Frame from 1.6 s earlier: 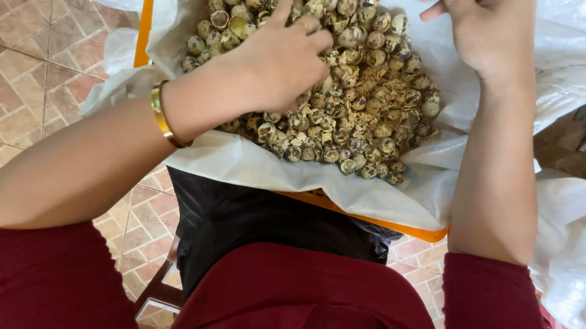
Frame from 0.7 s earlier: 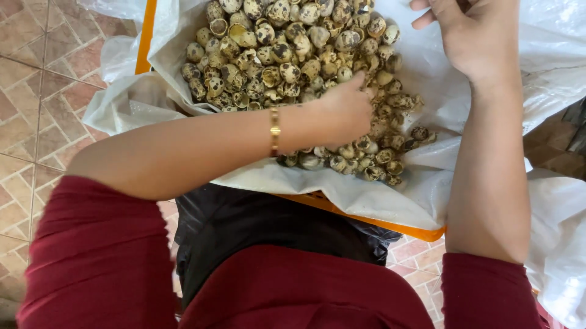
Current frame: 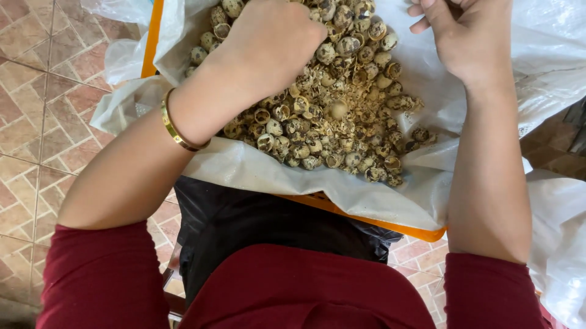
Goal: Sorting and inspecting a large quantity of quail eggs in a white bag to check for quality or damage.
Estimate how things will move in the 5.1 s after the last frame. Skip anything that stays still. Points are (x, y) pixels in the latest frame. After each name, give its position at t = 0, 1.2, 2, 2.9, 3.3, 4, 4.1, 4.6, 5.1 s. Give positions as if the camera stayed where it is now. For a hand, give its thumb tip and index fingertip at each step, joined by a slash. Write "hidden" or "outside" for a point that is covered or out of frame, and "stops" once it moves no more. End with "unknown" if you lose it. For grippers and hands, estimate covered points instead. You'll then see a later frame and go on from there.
handful of speckled quail eggshells: hidden hidden (357, 34) (334, 30) (335, 32) (334, 32) (332, 29) (329, 22) (329, 23)
speckled quail eggshell: hidden hidden (399, 55) (393, 30) (396, 24) (402, 19) (403, 19) (407, 16) (408, 21)
left hand: (293, 51)/(296, 51) (331, 114)/(318, 107) outside/(366, 53) outside/(355, 12) outside/(355, 15) (365, 2)/(366, 5) outside/(364, 0) outside outside
right hand: outside outside (358, 56)/(357, 14) (375, 29)/(376, 32) (386, 18)/(375, 26) (398, 14)/(391, 41) (397, 14)/(388, 37) (386, 19)/(384, 15) (406, 2)/(393, 20)

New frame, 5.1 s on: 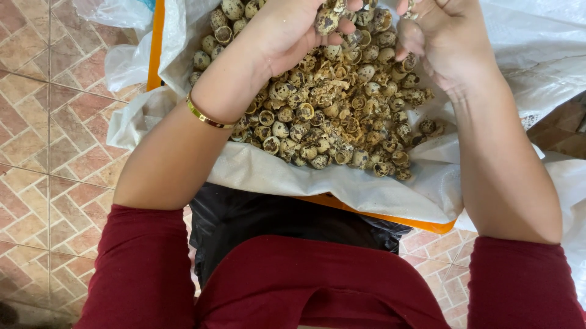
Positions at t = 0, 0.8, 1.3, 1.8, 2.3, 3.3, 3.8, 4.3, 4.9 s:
speckled quail eggshell: (410, 11) (390, 25) (386, 26) (389, 29) hidden hidden hidden hidden hidden
left hand: outside outside (358, 4)/(353, 8) (352, 13)/(343, 17) outside/(340, 12) outside/(335, 13) outside/(323, 29) (345, 1)/(320, 34) outside/(376, 2)
right hand: outside/(395, 11) (389, 13)/(374, 12) (389, 19)/(372, 21) (390, 12)/(377, 31) (387, 17)/(382, 33) (386, 15)/(381, 27) (389, 14)/(381, 25) outside/(413, 36) outside/(395, 12)

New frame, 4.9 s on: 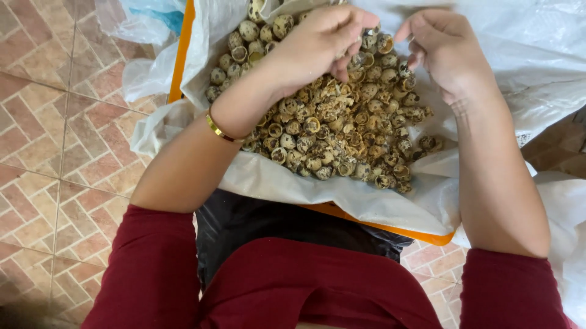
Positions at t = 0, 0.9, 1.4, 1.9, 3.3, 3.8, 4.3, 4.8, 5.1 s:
speckled quail eggshell: hidden hidden hidden (381, 55) hidden (410, 42) (385, 49) (379, 48) (375, 48)
left hand: (361, 27)/(378, 31) (355, 30)/(368, 43) (376, 55)/outside (377, 39)/(379, 53) (365, 15)/(370, 39) (363, 19)/(367, 40) (364, 14)/(371, 31) (360, 12)/(368, 29) (361, 11)/(367, 29)
right hand: (412, 17)/(396, 38) (411, 17)/(393, 18) (346, 72)/(355, 46) (365, 52)/(366, 54) (393, 31)/(390, 58) (387, 46)/(392, 54) (374, 53)/(371, 62) (376, 49)/(360, 55) (375, 53)/(360, 33)

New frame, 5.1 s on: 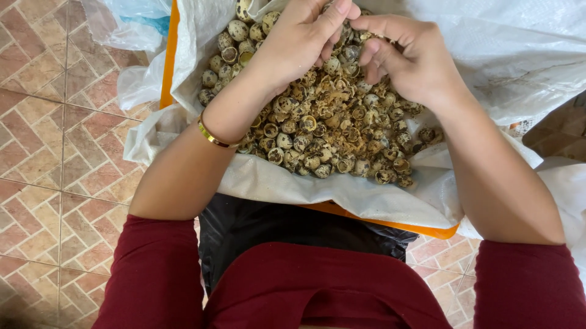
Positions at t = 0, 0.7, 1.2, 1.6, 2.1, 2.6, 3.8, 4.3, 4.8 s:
speckled quail eggshell: (368, 38) (367, 49) (360, 54) hidden hidden hidden hidden hidden hidden
left hand: (351, 0)/(358, 19) (350, 0)/(358, 18) outside/(355, 0) (342, 1)/(354, 5) (343, 2)/(353, 8) (339, 2)/(341, 27) (349, 16)/(347, 26) (347, 16)/(353, 21) (349, 17)/(347, 29)
right hand: (368, 44)/(352, 25) (368, 43)/(353, 56) (365, 43)/(348, 48) (372, 40)/(371, 72) (356, 54)/(348, 52) (357, 49)/(357, 71) (347, 72)/(358, 77) (339, 90)/(341, 78) (376, 48)/(359, 50)

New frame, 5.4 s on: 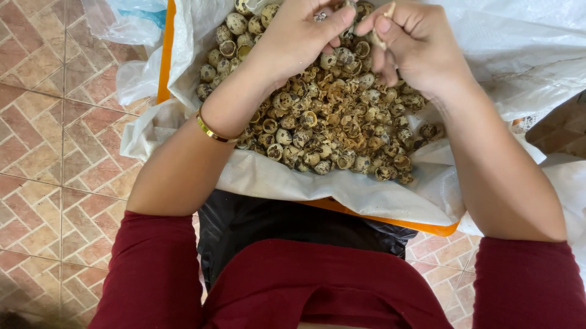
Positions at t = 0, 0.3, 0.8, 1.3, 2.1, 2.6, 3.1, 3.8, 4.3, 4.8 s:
speckled quail eggshell: hidden (366, 28) (385, 46) (391, 38) (400, 24) (391, 31) (383, 37) (386, 22) (390, 26) (382, 31)
left hand: (354, 16)/(357, 19) (381, 44)/(365, 37) (338, 1)/(349, 12) (352, 6)/(356, 15) (352, 14)/(358, 25) (358, 62)/(356, 77) (334, 109)/(357, 104) (334, 127)/(378, 107) (330, 141)/(359, 135) (319, 128)/(317, 135)
right hand: (377, 18)/(363, 37) (383, 26)/(341, 29) (385, 29)/(375, 53) (382, 25)/(374, 47) (384, 24)/(374, 57) (395, 14)/(378, 41) (387, 14)/(370, 34) (381, 24)/(368, 32) (375, 27)/(373, 54) (376, 37)/(359, 36)

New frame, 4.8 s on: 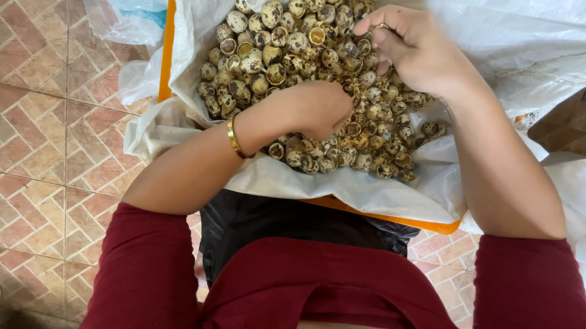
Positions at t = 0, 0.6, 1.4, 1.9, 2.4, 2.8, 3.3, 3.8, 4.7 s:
clump of broken quail eggshells: hidden hidden hidden hidden (372, 61) (373, 56) (391, 41) (392, 20) (367, 42)
left hand: (319, 124)/(317, 132) (328, 122)/(343, 102) (336, 120)/(338, 115) (355, 100)/(351, 107) (380, 81)/(381, 35) (367, 7)/(350, 33) (360, 18)/(353, 39) (360, 16)/(380, 47) (376, 41)/(380, 44)
right hand: (375, 32)/(359, 31) (385, 17)/(369, 30) (383, 26)/(367, 37) (371, 25)/(376, 61) (377, 5)/(348, 27) (356, 48)/(345, 47) (378, 24)/(372, 35) (380, 21)/(365, 43) (405, 15)/(380, 44)

